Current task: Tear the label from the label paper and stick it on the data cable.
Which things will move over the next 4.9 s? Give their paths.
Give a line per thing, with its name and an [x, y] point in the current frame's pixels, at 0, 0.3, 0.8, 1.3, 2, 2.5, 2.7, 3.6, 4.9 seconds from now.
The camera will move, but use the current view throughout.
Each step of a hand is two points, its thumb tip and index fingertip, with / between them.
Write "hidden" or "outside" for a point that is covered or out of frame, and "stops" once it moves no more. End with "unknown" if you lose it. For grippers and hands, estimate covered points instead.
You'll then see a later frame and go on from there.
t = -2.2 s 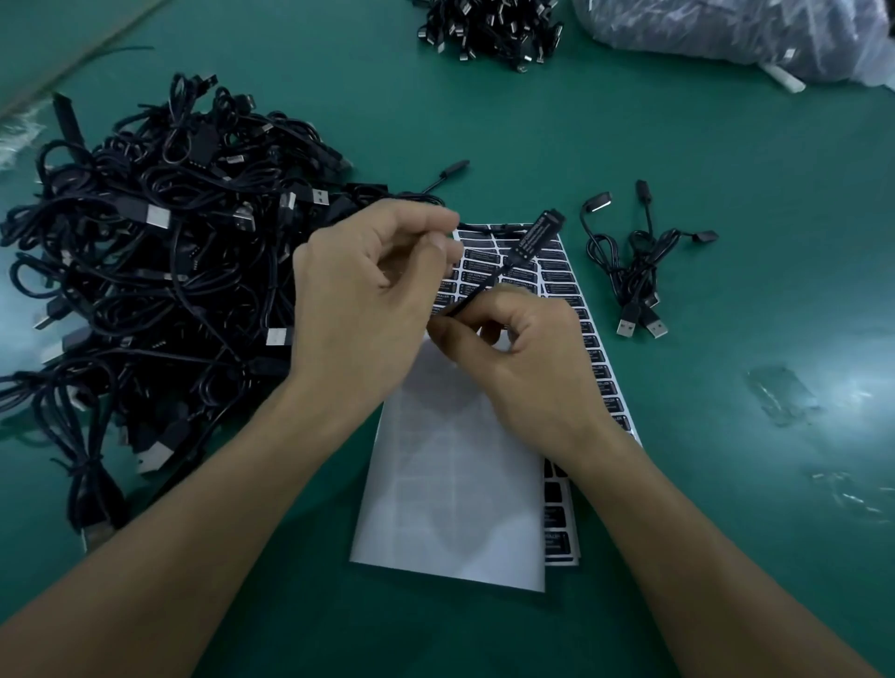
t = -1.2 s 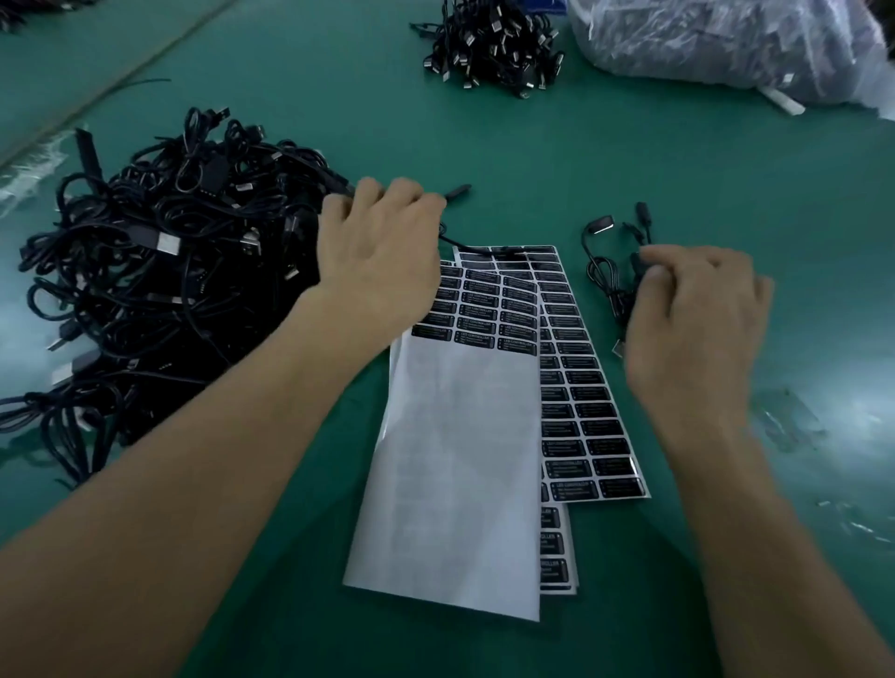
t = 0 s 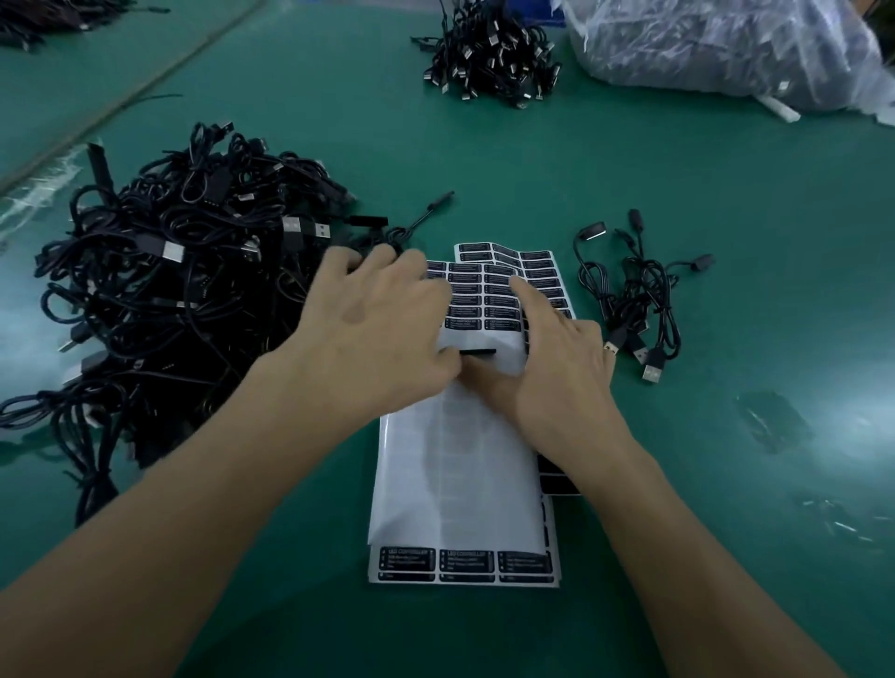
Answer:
black USB data cable: [473, 352] [479, 341] [464, 284] [472, 291] [473, 289] [474, 278] [473, 286] [479, 295] [468, 273]
half-used white sheet of black labels: [456, 408] [467, 402] [450, 414] [450, 411] [454, 413] [453, 418] [449, 418] [445, 423] [464, 428]
small black printed label: [502, 324] [501, 310] [485, 315] [491, 318] [483, 312] [485, 316] [489, 306] [497, 313] [516, 293]
left hand: [455, 336]/[425, 323] [469, 336]/[448, 329] [447, 298]/[459, 300] [448, 278]/[468, 313] [454, 282]/[455, 296] [458, 309]/[481, 307] [483, 314]/[489, 312] [488, 320]/[496, 323] [456, 303]/[481, 280]
right hand: [455, 351]/[513, 274] [471, 350]/[505, 266] [500, 320]/[496, 302] [501, 325]/[514, 285] [501, 329]/[507, 285] [503, 318]/[516, 299] [503, 319]/[523, 302] [501, 323]/[525, 313] [516, 303]/[510, 312]

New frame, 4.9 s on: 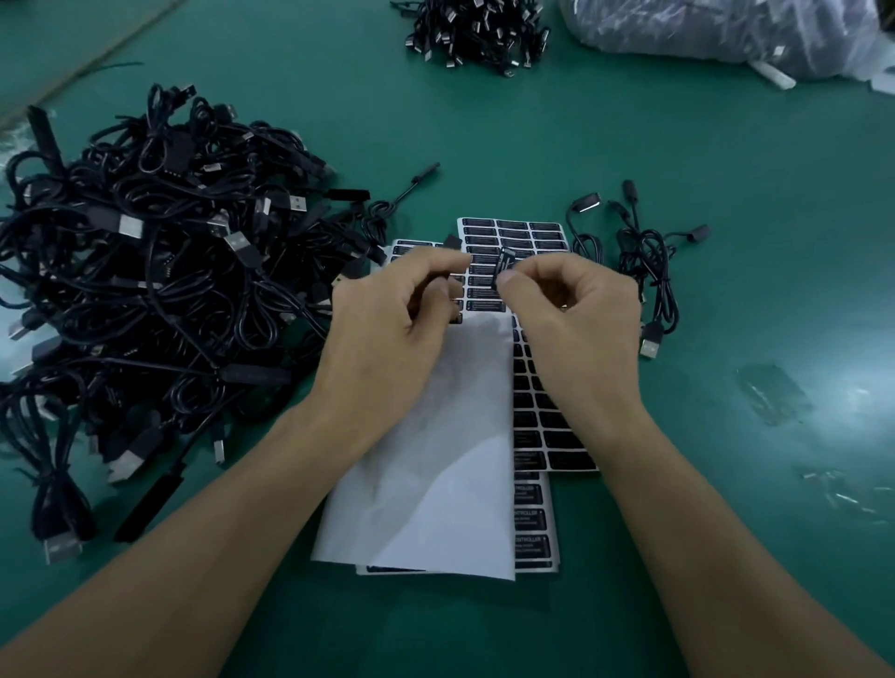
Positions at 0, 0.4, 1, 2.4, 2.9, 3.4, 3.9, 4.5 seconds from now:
black USB data cable: [452, 245] [477, 262] [474, 271] [477, 271] [480, 272] [480, 272] [482, 273] [487, 270]
small black printed label: [503, 266] [489, 253] [480, 264] [478, 268] [481, 269] [481, 270] [483, 270] [490, 266]
left hand: [440, 278]/[466, 252] [472, 275]/[477, 266] [482, 302]/[498, 285] [470, 294]/[489, 289] [475, 297]/[493, 290] stops
right hand: [504, 277]/[497, 286] [490, 263]/[484, 267] [484, 275]/[478, 282] [482, 282]/[475, 292] [484, 280]/[477, 294] [483, 282]/[479, 291] [485, 284]/[480, 294] [479, 274]/[496, 307]

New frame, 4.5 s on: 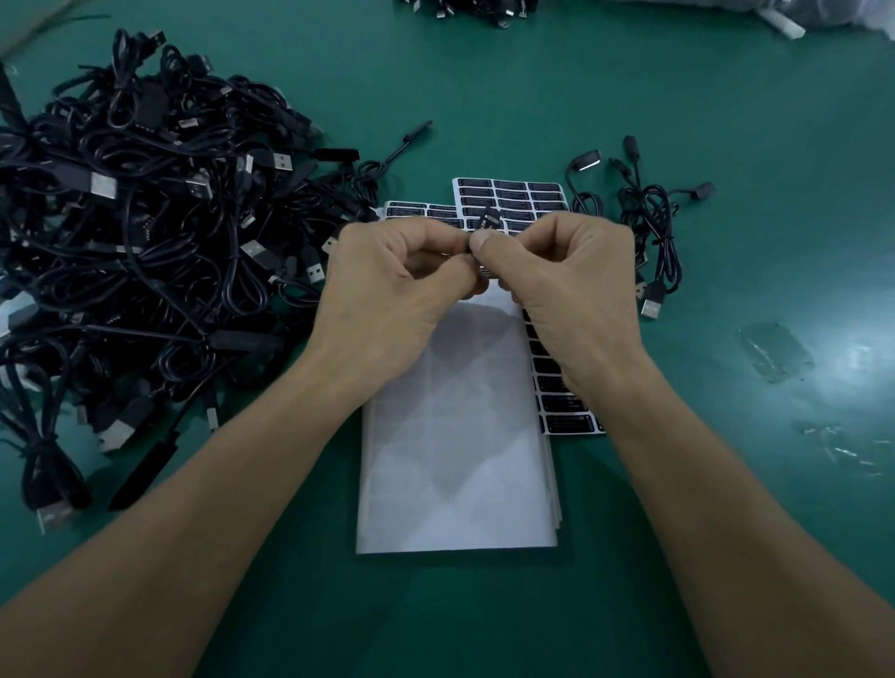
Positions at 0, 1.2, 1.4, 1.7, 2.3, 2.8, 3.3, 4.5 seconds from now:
black USB data cable: [485, 226] [486, 238] [433, 198] [401, 252] [644, 198] hidden hidden [633, 238]
black USB data cable: hidden hidden hidden [419, 123] [419, 123] [403, 149] [437, 213] [419, 186]
small black printed label: [488, 222] [497, 230] [455, 129] [327, 15] hidden hidden hidden hidden
left hand: [478, 256]/[494, 247] [476, 258]/[475, 264] [437, 206]/[426, 216] [408, 122]/[405, 175] [381, 140]/[394, 123] [347, 165]/[347, 160] [356, 174]/[371, 178] [417, 213]/[414, 225]
right hand: [476, 231]/[495, 266] [533, 187]/[516, 257] [501, 191]/[481, 207] [379, 307]/[383, 310] [660, 190]/[653, 220] [565, 210]/[573, 195] [522, 207]/[520, 199] [451, 299]/[483, 222]

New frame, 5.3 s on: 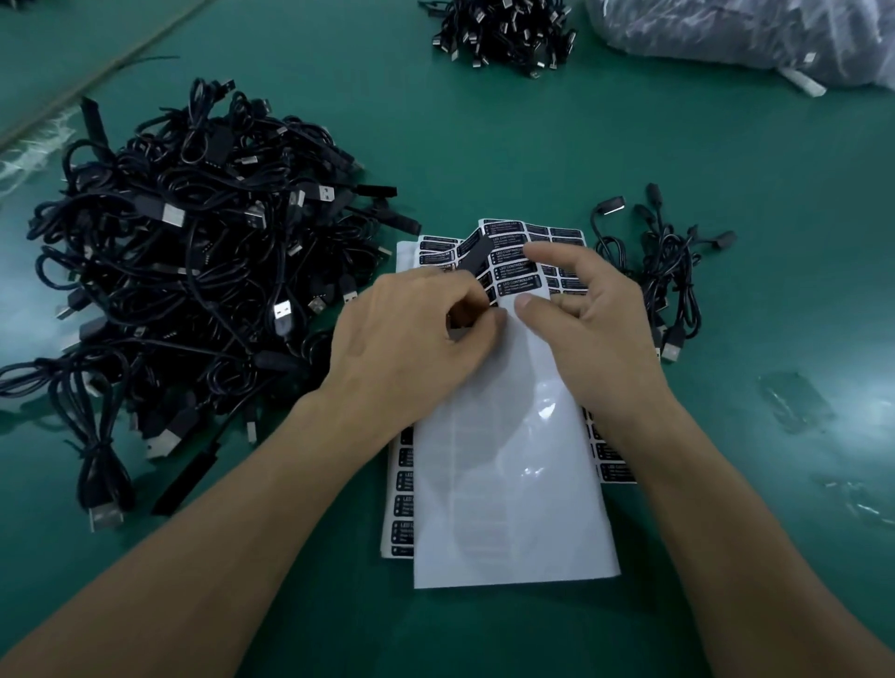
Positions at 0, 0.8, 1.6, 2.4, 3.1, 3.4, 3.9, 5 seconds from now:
black USB data cable: [473, 257] [473, 267] [439, 243] [454, 248] [499, 282] [510, 270] [507, 266] [503, 276]
half-used white sheet of black labels: [499, 403] [482, 397] [495, 414] [498, 422] stops
small black printed label: hidden hidden [481, 294] [493, 296] [521, 259] [521, 257] [509, 259] [504, 270]
left hand: [500, 307]/[487, 312] [500, 312]/[487, 317] [463, 275]/[471, 295] [477, 261]/[479, 303] [504, 298]/[499, 287] [495, 285]/[506, 300] [488, 283]/[505, 307] [497, 304]/[505, 284]
right hand: [521, 301]/[516, 250] [509, 307]/[508, 263] [517, 316]/[525, 258] [500, 293]/[497, 307] [521, 265]/[524, 267] [522, 262]/[524, 264] [517, 267]/[511, 265] [510, 272]/[506, 272]

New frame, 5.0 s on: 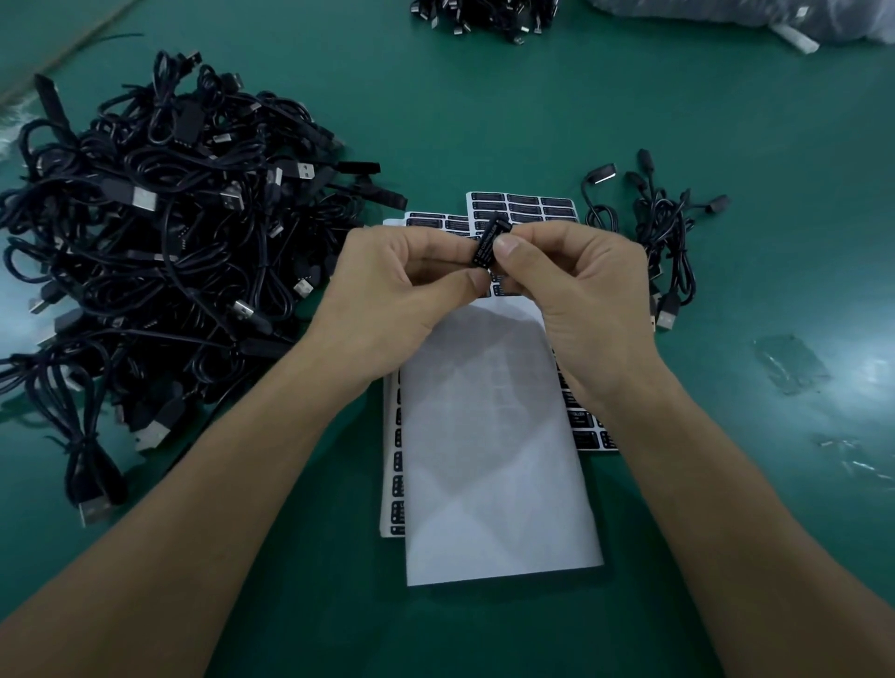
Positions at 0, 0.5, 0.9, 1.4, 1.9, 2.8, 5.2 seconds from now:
black USB data cable: [488, 246] [489, 246] [490, 247] [491, 247] [491, 241] [492, 238] [684, 211]
small black printed label: [491, 242] [492, 242] [493, 243] [494, 243] [493, 237] [495, 235] [681, 106]
left hand: [485, 278]/[493, 257] [486, 282]/[493, 258] [487, 282]/[492, 258] [488, 280]/[491, 257] [481, 269]/[492, 256] [479, 267]/[491, 266] [358, 196]/[356, 214]
right hand: [498, 245]/[493, 245] [496, 244]/[493, 246] [500, 243]/[495, 246] [501, 241]/[495, 244] [502, 243]/[493, 246] [493, 252]/[552, 221] [710, 214]/[685, 222]

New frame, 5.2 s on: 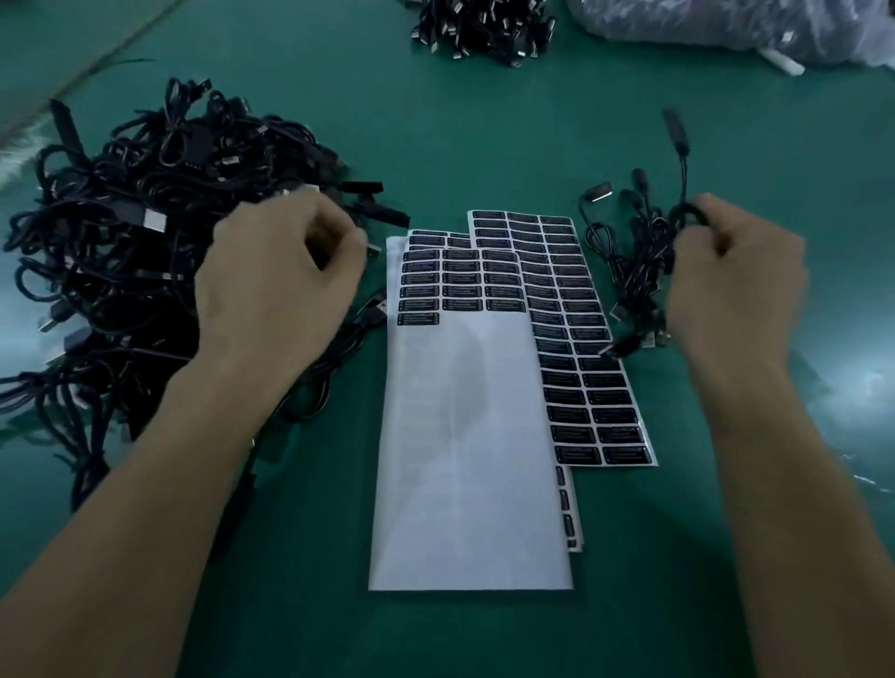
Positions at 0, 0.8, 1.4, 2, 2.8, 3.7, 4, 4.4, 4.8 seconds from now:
black USB data cable: [681, 231] [704, 284] stops
black USB data cable: hidden [373, 295] [359, 204] [506, 262] [394, 232] [437, 257] [437, 257] [442, 262] [443, 264]
half-used white sheet of black labels: [466, 405] [466, 405] [466, 405] [466, 405] [505, 391] [495, 385] [501, 389] [487, 380] [486, 385]
left hand: [364, 217]/[363, 235] [368, 288]/[365, 277] [335, 192]/[347, 210] [472, 264]/[451, 311] [411, 245]/[390, 285] [489, 325]/[436, 302] [485, 318]/[448, 301] [489, 314]/[455, 301] [486, 305]/[452, 295]
right hand: [705, 234]/[682, 241] [481, 312]/[492, 277] [484, 309]/[493, 279] [487, 271]/[499, 232] [481, 328]/[512, 239] [492, 311]/[499, 267] [491, 314]/[498, 275] [481, 317]/[496, 283] [493, 312]/[492, 285]

